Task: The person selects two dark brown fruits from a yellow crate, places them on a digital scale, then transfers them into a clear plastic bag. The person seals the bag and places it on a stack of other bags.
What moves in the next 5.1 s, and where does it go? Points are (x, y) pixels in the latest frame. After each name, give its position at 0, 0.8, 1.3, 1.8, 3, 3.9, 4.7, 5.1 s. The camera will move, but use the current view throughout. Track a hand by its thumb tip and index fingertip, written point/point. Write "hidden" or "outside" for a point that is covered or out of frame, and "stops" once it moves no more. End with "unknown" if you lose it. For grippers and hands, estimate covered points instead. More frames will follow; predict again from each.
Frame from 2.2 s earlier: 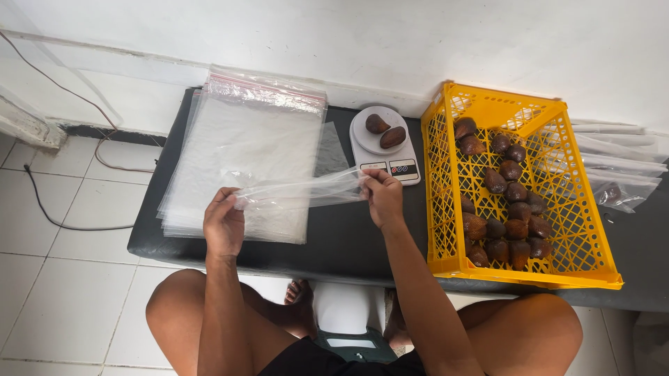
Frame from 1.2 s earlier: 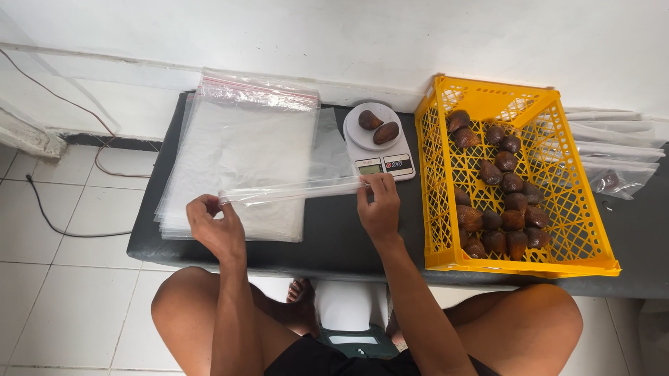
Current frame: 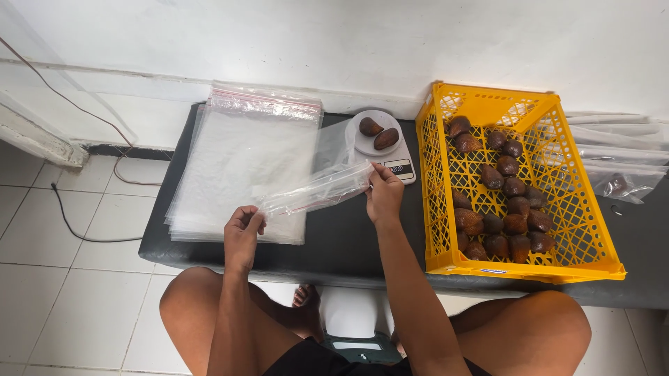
clear plastic bag: (315, 189) (304, 190) (298, 194) (300, 186) (303, 189) (303, 190) (310, 192) (303, 204)
left hand: (261, 216)/(261, 215) (252, 218)/(244, 207) (224, 202)/(224, 207) (241, 203)/(232, 200) (247, 211)/(243, 204) (243, 205)/(235, 199) (256, 202)/(257, 209) (237, 207)/(233, 212)
right hand: (369, 169)/(369, 165) (369, 187)/(363, 172) (362, 177)/(365, 181) (364, 185)/(364, 177) (362, 186)/(364, 182) (361, 189)/(366, 175) (364, 182)/(362, 177) (362, 187)/(369, 193)

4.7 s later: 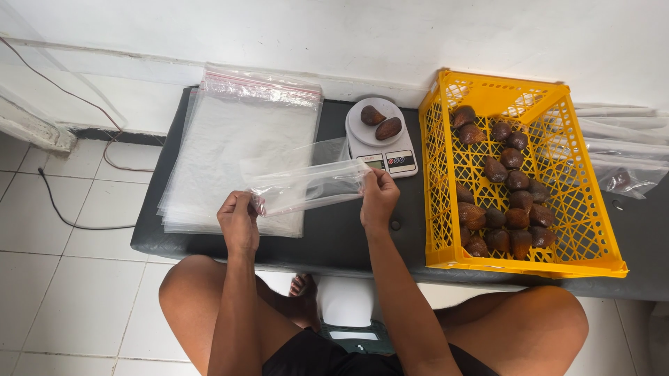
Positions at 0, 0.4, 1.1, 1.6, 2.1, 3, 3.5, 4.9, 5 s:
clear plastic bag: (309, 185) (302, 197) (300, 185) (303, 180) (304, 188) (299, 185) (293, 203) (316, 195) (316, 194)
left hand: (253, 194)/(254, 202) (233, 200)/(229, 205) (226, 194)/(221, 192) (241, 197)/(231, 193) (245, 202)/(237, 205) (241, 200)/(232, 192) (226, 199)/(221, 203) (258, 204)/(252, 205) (258, 202)/(252, 205)
right hand: (366, 175)/(364, 169) (364, 179)/(370, 186) (372, 182)/(372, 175) (367, 179)/(370, 167) (365, 177)/(365, 170) (364, 183)/(364, 174) (360, 194)/(366, 206) (374, 184)/(373, 176) (374, 183)/(372, 176)

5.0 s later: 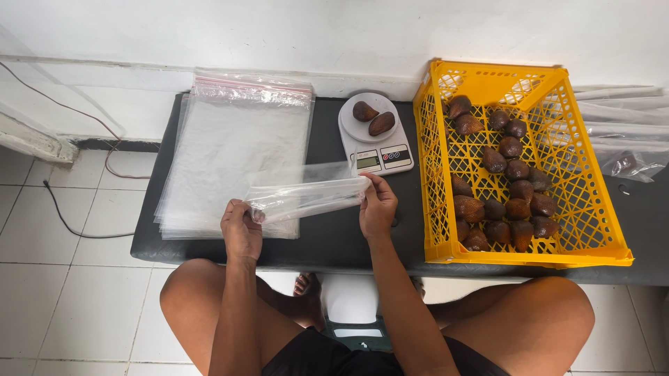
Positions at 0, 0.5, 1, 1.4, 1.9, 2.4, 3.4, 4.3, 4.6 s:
left hand: (250, 205)/(244, 209) (249, 210)/(240, 218) (248, 209)/(241, 198) (231, 205)/(235, 196) (224, 192)/(218, 199) (245, 199)/(235, 195) (251, 196)/(258, 209) (232, 206)/(227, 193) (231, 204)/(227, 197)
right hand: (367, 181)/(364, 174) (368, 190)/(361, 196) (365, 195)/(364, 185) (362, 182)/(359, 180) (376, 180)/(374, 183) (373, 184)/(374, 177) (364, 175)/(358, 185) (367, 185)/(369, 187) (374, 173)/(381, 176)

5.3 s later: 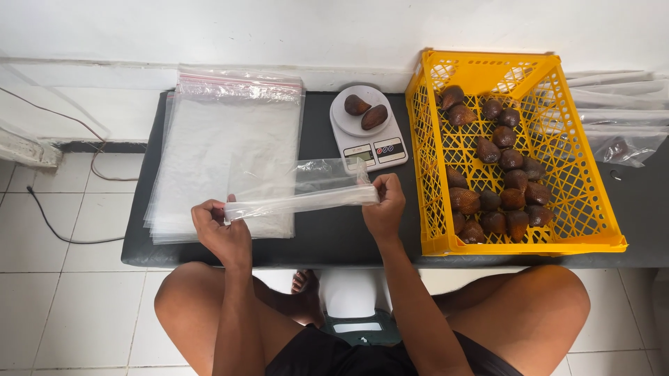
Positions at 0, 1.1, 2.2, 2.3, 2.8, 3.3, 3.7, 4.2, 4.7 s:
clear plastic bag: (301, 195) (295, 203) (316, 194) (314, 196) (301, 208) (308, 197) stops
left hand: (229, 198)/(223, 209) (223, 208)/(221, 211) (253, 208)/(248, 202) (253, 207)/(248, 206) (233, 214)/(225, 221) (246, 210)/(244, 197) (250, 206)/(249, 203) (253, 202)/(245, 205) (245, 205)/(237, 203)
right hand: (365, 186)/(374, 190) (359, 204)/(358, 203) (380, 182)/(385, 176) (376, 187)/(381, 180) (361, 184)/(366, 198) (370, 196)/(369, 182) (367, 192)/(368, 183) (364, 201)/(364, 182) (378, 196)/(375, 179)

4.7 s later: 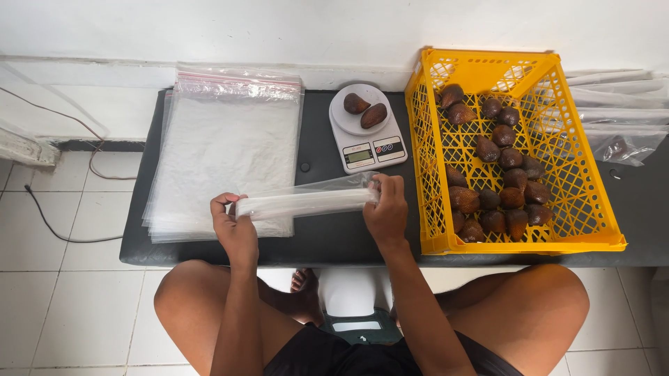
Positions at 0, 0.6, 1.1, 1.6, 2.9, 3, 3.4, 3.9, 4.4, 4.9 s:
clear plastic bag: (306, 198) (316, 194) (332, 204) (320, 210) (325, 204) stops
dark brown fruit: (373, 116) (373, 116) (373, 116) (373, 116) (377, 121) (376, 121) (352, 183) (352, 202) stops
left hand: (245, 205)/(237, 204) (251, 196)/(244, 199) (298, 202)/(304, 195) (300, 203)/(296, 181) (321, 215)/(306, 205) stops
right hand: (378, 196)/(376, 179) (382, 195)/(380, 177) (369, 199)/(369, 175) (328, 212)/(323, 202) (389, 128)/(377, 114) (390, 129)/(379, 116) (353, 196)/(349, 177) (371, 152)/(369, 143) (373, 148)/(371, 140) (358, 135)/(362, 114)

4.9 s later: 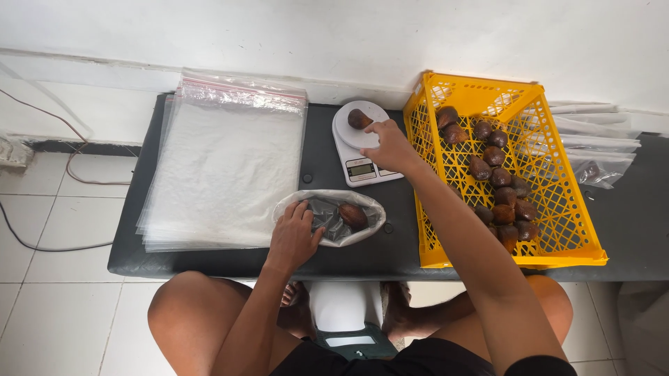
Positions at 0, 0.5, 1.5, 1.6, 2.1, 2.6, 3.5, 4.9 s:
clear plastic bag: (330, 217) (329, 219) (327, 215) (326, 217) (336, 217) (332, 218) (322, 189) (318, 182)
dark brown fruit: (353, 216) (353, 216) (353, 216) (353, 216) (353, 216) (353, 216) (346, 189) (342, 183)
dark brown fruit: (359, 119) (355, 120) (333, 223) (333, 222) (333, 222) (333, 222) (325, 199) (312, 187)
left hand: (324, 228)/(311, 220) (322, 231)/(310, 220) (321, 223)/(316, 218) (320, 225)/(317, 221) (305, 223)/(307, 221) (279, 223)/(273, 209) (257, 203)/(261, 200) (238, 197)/(252, 193)
right hand: (362, 151)/(366, 132) (352, 146)/(352, 115) (350, 228)/(333, 214) (358, 221)/(344, 204) (447, 179)/(441, 166) (377, 216)/(385, 208) (376, 174)/(370, 170) (387, 163)/(381, 165)

